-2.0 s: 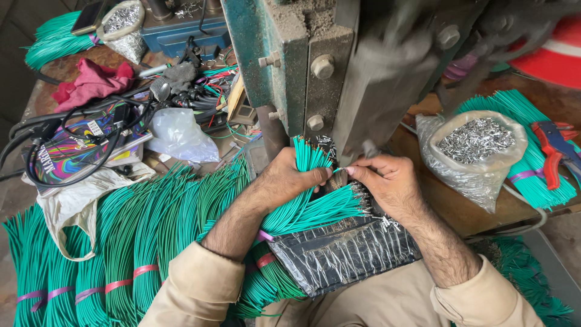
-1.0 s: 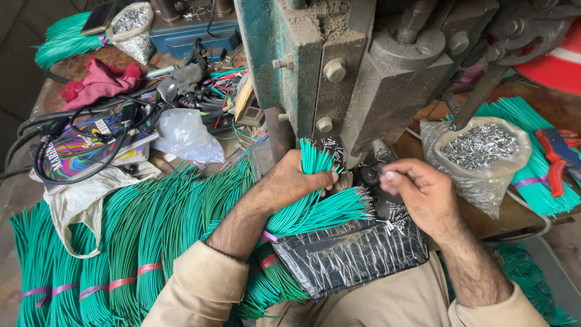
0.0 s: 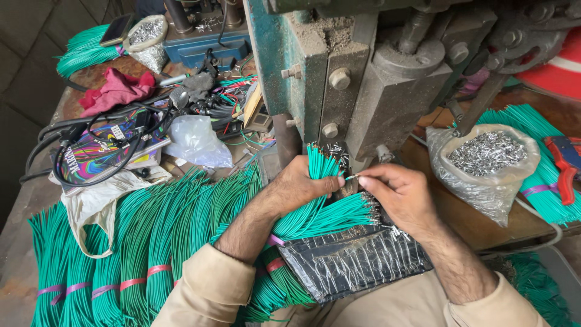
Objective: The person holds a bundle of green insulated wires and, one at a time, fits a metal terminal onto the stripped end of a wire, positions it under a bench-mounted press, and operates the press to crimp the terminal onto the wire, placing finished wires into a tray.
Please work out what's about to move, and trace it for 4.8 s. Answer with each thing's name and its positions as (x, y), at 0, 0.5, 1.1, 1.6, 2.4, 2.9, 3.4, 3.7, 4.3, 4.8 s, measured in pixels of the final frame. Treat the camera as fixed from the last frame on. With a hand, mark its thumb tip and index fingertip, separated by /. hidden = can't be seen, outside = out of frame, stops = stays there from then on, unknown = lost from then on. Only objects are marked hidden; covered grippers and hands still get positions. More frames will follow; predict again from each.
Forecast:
right hand: (364, 183)/(361, 177) (397, 203)/(396, 198) (369, 175)/(364, 172) (370, 172)/(366, 170) (363, 176)/(362, 174) (410, 208)/(404, 199) (400, 188)/(393, 182) (370, 176)/(366, 171) (366, 180)/(364, 176) (397, 205)/(395, 200)

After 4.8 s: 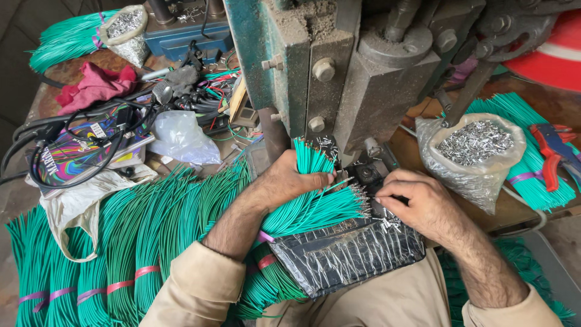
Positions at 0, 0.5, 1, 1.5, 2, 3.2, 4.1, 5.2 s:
left hand: (331, 180)/(331, 176) (325, 177)/(327, 175) (324, 176)/(324, 178) (327, 173)/(324, 179) (332, 181)/(331, 181) (319, 177)/(328, 174) (329, 178)/(330, 177) (328, 177)/(329, 180)
right hand: (383, 197)/(381, 192) (364, 171)/(363, 166) (352, 173)/(349, 170) (366, 184)/(360, 176) (394, 206)/(390, 200) (352, 172)/(349, 170) (388, 208)/(388, 201) (378, 170)/(372, 164)

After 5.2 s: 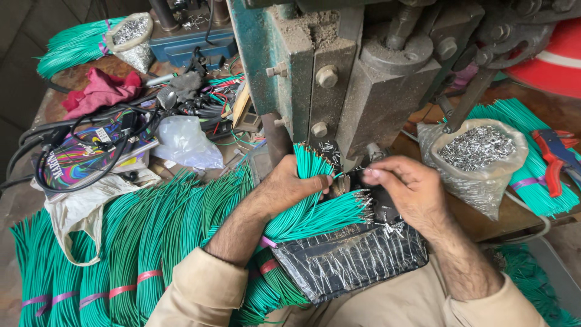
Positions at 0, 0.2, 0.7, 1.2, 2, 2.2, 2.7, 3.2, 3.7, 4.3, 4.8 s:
left hand: (329, 182)/(329, 185) (328, 181)/(328, 186) (328, 183)/(328, 189) (335, 187)/(333, 187) (334, 185)/(334, 184) (337, 185)/(335, 186) (334, 185)/(334, 182) (334, 180)/(332, 185) (336, 180)/(335, 180) (336, 187)/(337, 181) (341, 190)/(339, 185)
right hand: (378, 175)/(373, 169) (358, 175)/(354, 171) (355, 177)/(355, 177) (393, 202)/(388, 194) (367, 207)/(364, 203) (369, 208)/(366, 203) (367, 177)/(361, 170) (358, 178)/(354, 176) (361, 177)/(359, 178) (386, 218)/(388, 207) (392, 218)/(392, 211)

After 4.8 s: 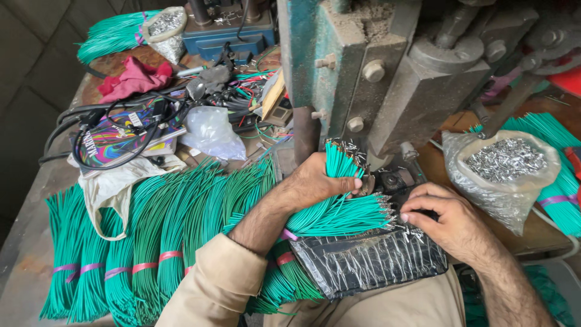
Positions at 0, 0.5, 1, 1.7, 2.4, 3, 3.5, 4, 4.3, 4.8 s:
right hand: (407, 218)/(407, 212) (390, 180)/(384, 173) (378, 177)/(375, 175) (405, 200)/(402, 193) (386, 175)/(384, 171) (381, 178)/(378, 174) (405, 226)/(404, 218) (406, 209)/(406, 203) (408, 176)/(403, 171) (382, 177)/(377, 176)

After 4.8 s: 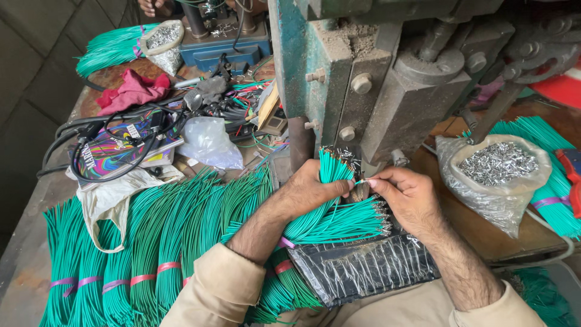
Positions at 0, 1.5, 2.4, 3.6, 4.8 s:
left hand: (352, 187)/(350, 191) (349, 187)/(350, 188) (358, 192)/(354, 192) (355, 187)/(353, 188) (362, 193)/(359, 193)
right hand: (374, 184)/(370, 183) (380, 183)/(378, 179) (392, 200)/(386, 194) (377, 187)/(376, 183) (417, 215)/(413, 209)

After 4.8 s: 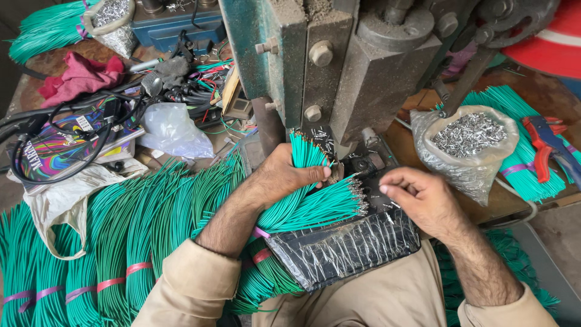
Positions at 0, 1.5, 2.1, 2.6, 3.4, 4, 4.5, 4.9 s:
right hand: (385, 191)/(382, 185) (376, 180)/(371, 173) (365, 160)/(360, 154) (351, 162)/(347, 158) (351, 164)/(349, 161) (390, 201)/(391, 192) (361, 167)/(356, 158) (351, 163)/(348, 160)

